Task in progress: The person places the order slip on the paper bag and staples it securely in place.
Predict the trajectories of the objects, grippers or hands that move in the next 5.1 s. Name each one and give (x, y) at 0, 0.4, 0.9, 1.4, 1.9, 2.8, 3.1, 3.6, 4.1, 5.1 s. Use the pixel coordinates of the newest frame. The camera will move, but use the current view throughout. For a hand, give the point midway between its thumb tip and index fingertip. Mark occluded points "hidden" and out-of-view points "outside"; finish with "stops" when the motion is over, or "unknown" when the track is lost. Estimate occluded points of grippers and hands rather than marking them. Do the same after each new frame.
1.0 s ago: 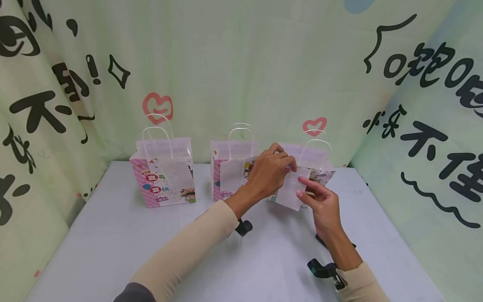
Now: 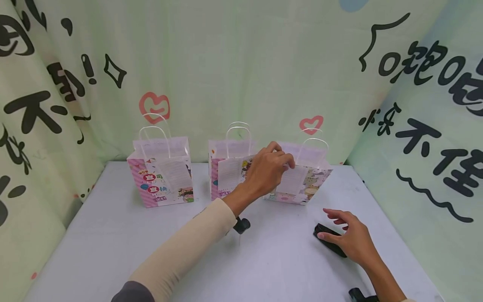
black stapler: (331, 239) (331, 239) (326, 237) (323, 220) (318, 207) (314, 183) (318, 173) (315, 165) (306, 165) (306, 161)
right hand: (325, 219) (322, 227) (321, 231) (314, 208) (305, 196) (307, 172) (317, 158) (320, 149) (311, 151) (310, 145)

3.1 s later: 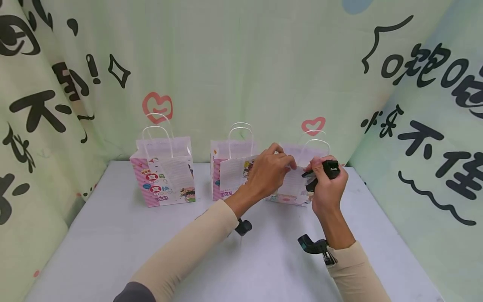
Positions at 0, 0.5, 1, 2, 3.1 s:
black stapler: (323, 173) (321, 165) (314, 165) (313, 160) (323, 222)
right hand: (319, 159) (322, 151) (313, 152) (312, 146) (316, 215)

